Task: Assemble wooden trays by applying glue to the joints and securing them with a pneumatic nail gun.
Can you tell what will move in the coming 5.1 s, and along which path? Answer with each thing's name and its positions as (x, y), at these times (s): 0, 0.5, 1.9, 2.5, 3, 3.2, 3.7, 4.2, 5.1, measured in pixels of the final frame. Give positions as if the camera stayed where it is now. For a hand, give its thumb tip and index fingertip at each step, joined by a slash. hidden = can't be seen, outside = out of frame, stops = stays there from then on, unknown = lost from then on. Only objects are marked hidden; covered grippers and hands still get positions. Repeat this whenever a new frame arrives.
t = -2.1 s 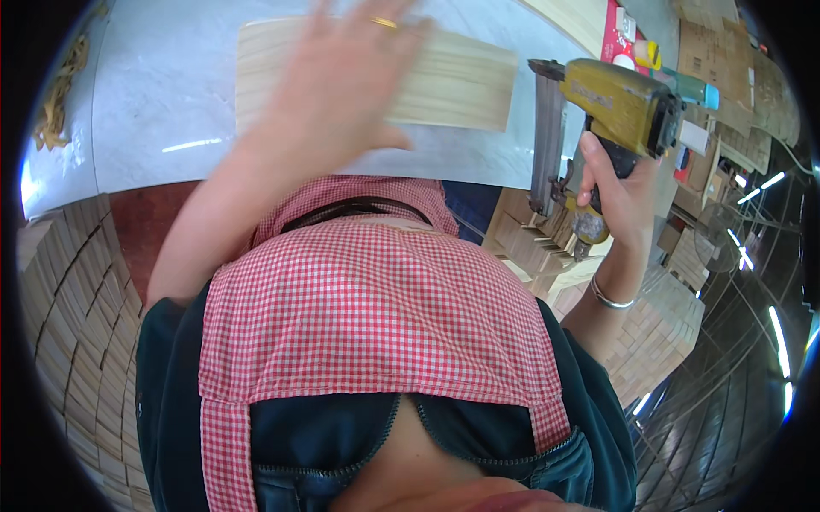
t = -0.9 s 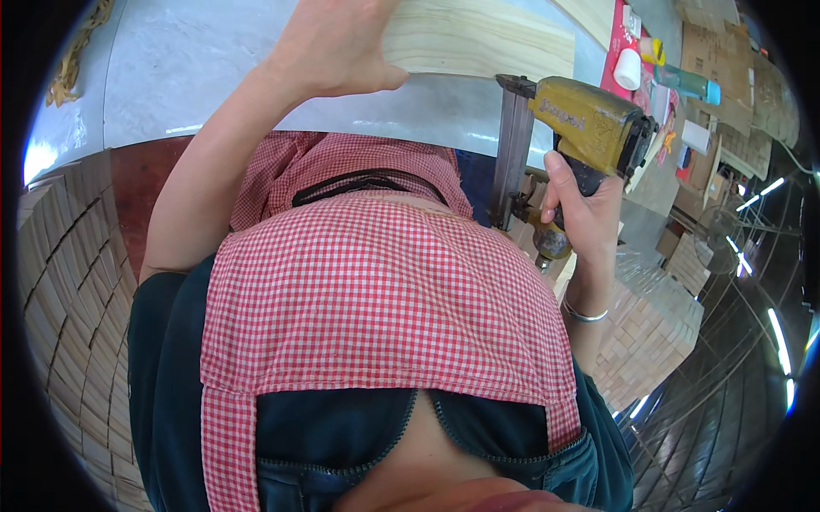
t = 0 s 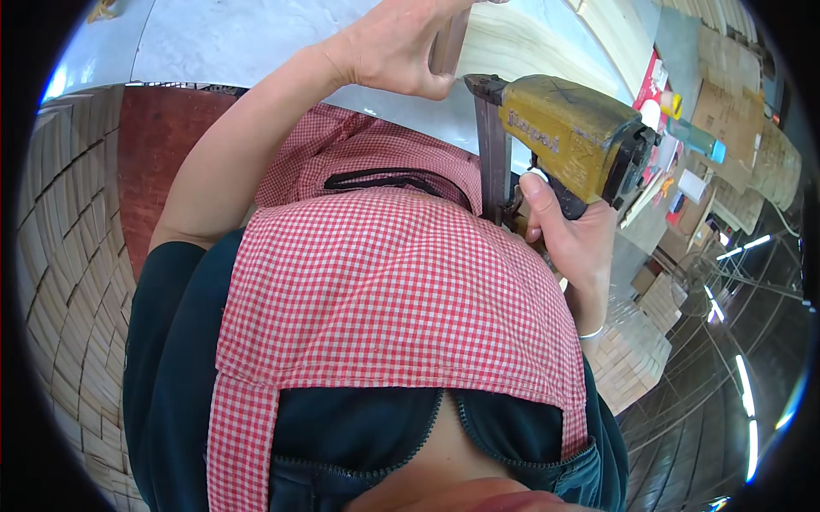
assembled wooden tray with base: (512, 46) (511, 31) (507, 47) (529, 65) (533, 67) (533, 68) (535, 70) outside hidden
yellow pneumatic nail gun: (564, 143) (577, 117) (600, 6) (663, 85) (659, 85) (659, 82) (670, 110) (626, 182) hidden
left hand: (440, 85)/(480, 13) (454, 77)/outside (475, 48)/outside (518, 92)/(546, 54) (517, 93)/(537, 55) (518, 90)/(538, 54) (509, 90)/(541, 54) outside (96, 181)/(79, 172)
right hand: (531, 174)/(539, 164) (538, 161)/(555, 135) (582, 69)/(588, 72) (630, 116)/(631, 118) (623, 113)/(620, 119) (625, 112)/(621, 119) (636, 124)/(635, 132) (605, 193)/(624, 188) (486, 63)/(496, 47)

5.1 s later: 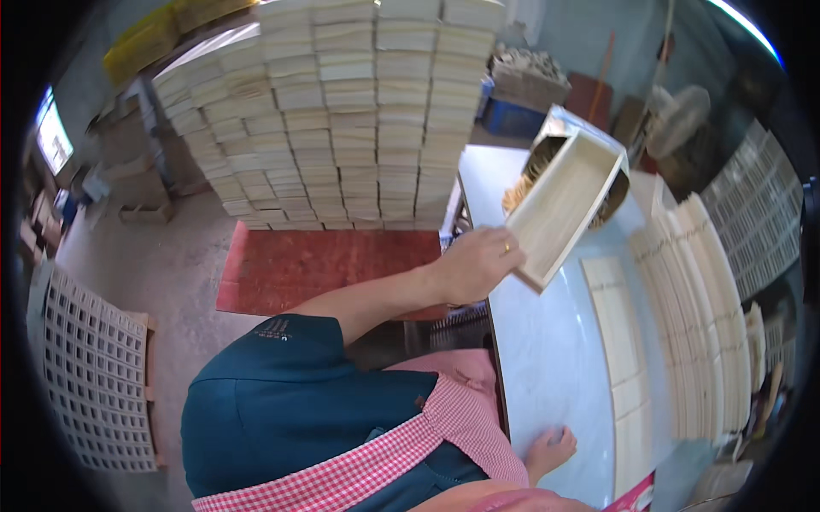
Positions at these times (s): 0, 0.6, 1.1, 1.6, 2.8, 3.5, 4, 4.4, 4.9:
assembled wooden tray with base: (565, 209) (237, 9) (263, 17) hidden hidden hidden hidden hidden hidden
grooved wooden strip that folds into a tray frame: (624, 371) (624, 371) (624, 371) (624, 371) (641, 393) (581, 373) (577, 374) (578, 371) (580, 367)
left hand: (506, 265)/(517, 258) (230, 16)/(212, 2) (266, 26)/(261, 14) (299, 16)/(284, 2) (562, 298)/(570, 304) (569, 321)/(559, 322) (567, 325)/(563, 322) (543, 344)/(557, 324) (523, 349)/(565, 319)
right hand: (556, 435)/(566, 431) (556, 424)/(566, 421) (554, 430)/(566, 427) (607, 457)/(624, 449) (611, 452)/(620, 448) (559, 407)/(567, 409) (556, 396)/(563, 398) (557, 396)/(564, 398) (537, 351)/(552, 356)

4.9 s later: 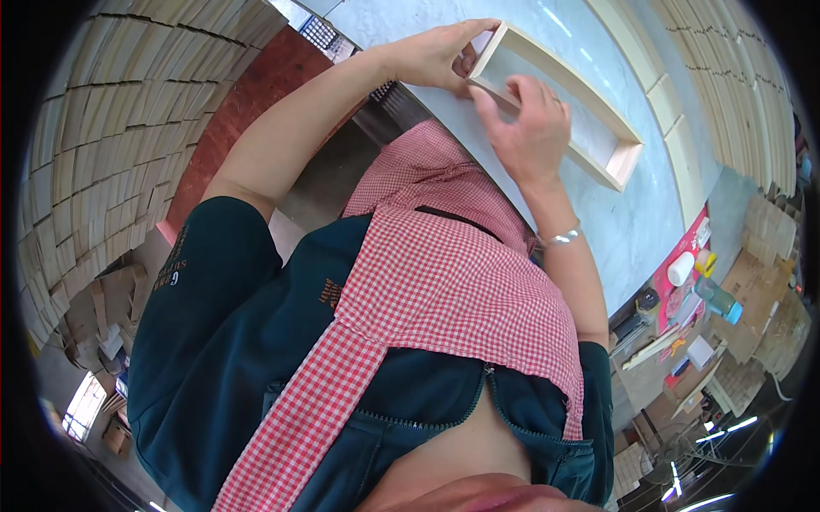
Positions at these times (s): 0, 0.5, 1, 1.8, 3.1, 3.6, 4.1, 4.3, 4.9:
grooved wooden strip that folds into a tray frame: (553, 105) (558, 112) (562, 122) (550, 115) (542, 98) (538, 98) (544, 103) stops
tan rubber band: hidden hidden hidden outside (550, 153) (534, 130) (534, 126) (534, 127) (539, 130)
left hand: (461, 93)/(496, 26) (467, 89)/(501, 28) (471, 106)/(497, 41) (470, 106)/(503, 38) (457, 87)/(486, 19) (449, 87)/(481, 19) (455, 63)/(465, 47) (452, 55)/(460, 55) (459, 60)/(461, 47)
right hand: (478, 93)/(504, 91) (477, 90)/(487, 79) (488, 49)/(488, 28) outside (617, 214)/(624, 201) (615, 176)/(621, 146) (606, 182)/(620, 161) (604, 180)/(619, 160) (607, 190)/(606, 178)

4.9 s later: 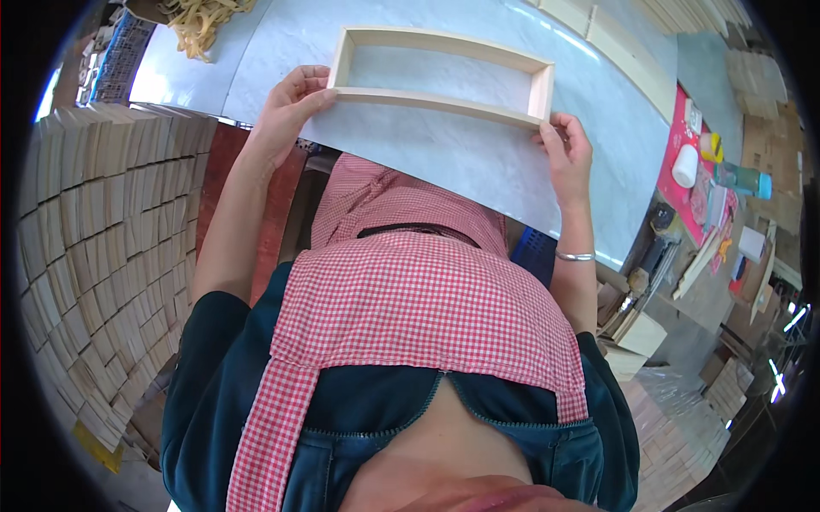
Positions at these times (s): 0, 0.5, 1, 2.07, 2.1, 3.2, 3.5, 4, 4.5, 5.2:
grooved wooden strip that folds into a tray frame: (443, 74) (442, 78) (467, 109) stops
white glue bottle with red nozzle: (685, 165) (685, 165) (685, 165) (655, 124) (635, 119) (452, 120) (457, 113) (455, 82) (465, 67) (571, 117)
left hand: (330, 92)/(332, 78) (333, 83)/(339, 72) (356, 62)/(365, 66) (364, 125)/(352, 99) (368, 129)/(356, 100) (374, 127)/(367, 96) stops
right hand: (546, 126)/(542, 116) (550, 123)/(544, 125) (583, 123)/(566, 130) (668, 142)/(677, 135) (643, 134)/(656, 121) (442, 138)/(469, 88) (448, 125)/(478, 80) (445, 92)/(477, 53) (455, 75)/(491, 44) (568, 122)/(602, 110)

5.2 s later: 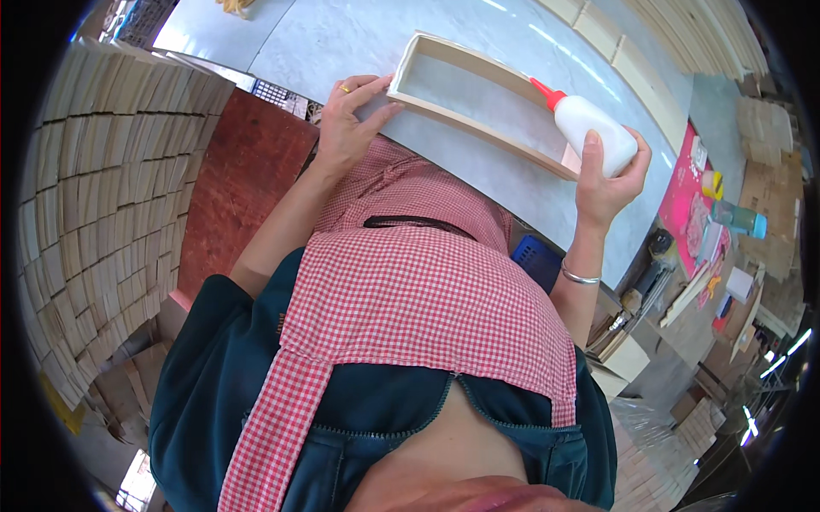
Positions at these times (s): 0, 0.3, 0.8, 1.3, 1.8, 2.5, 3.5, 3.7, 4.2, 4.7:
white glue bottle with red nozzle: (591, 131) (619, 160) (637, 187) (622, 235) (485, 136) (540, 173) (621, 242) (633, 234) (701, 193) (696, 193)
left hand: (397, 109)/(394, 80) (393, 107)/(390, 79) (391, 107)/(386, 78) (391, 103)/(385, 75) (400, 108)/(396, 79) (399, 107)/(397, 78) (384, 105)/(378, 79) (376, 103)/(371, 80) (357, 107)/(354, 86) (337, 86)/(337, 74)
right hand: (590, 132)/(622, 127) (617, 160)/(644, 160) (635, 184)/(660, 186) (620, 235)/(647, 231) (489, 141)/(525, 119) (543, 174)/(579, 157) (622, 241)/(644, 238) (632, 238)/(646, 237) (696, 191)/(699, 205) (668, 320)/(664, 336)

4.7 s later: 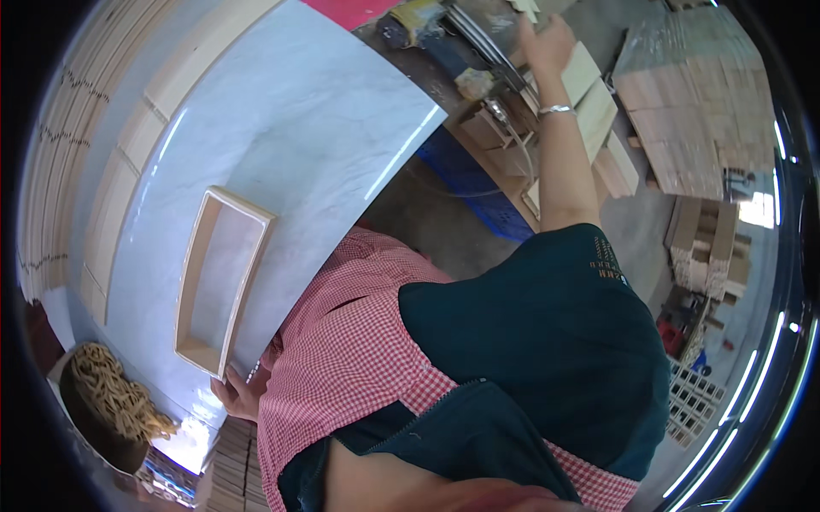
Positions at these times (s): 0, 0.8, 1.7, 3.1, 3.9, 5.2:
thin wooden base panel: hidden (581, 74) (185, 295) (202, 298) (207, 267) (206, 278)
left hand: (224, 374)/(217, 369) (228, 365)/(217, 361) (218, 353)/(206, 350) (208, 354)/(198, 353) (207, 360)/(199, 360) (261, 255)/(221, 247)
right hand: (521, 14)/(544, 22) (549, 62)/(563, 79) (230, 248)/(168, 254) (243, 240)/(186, 247) (277, 196)/(271, 190) (286, 184)/(254, 178)

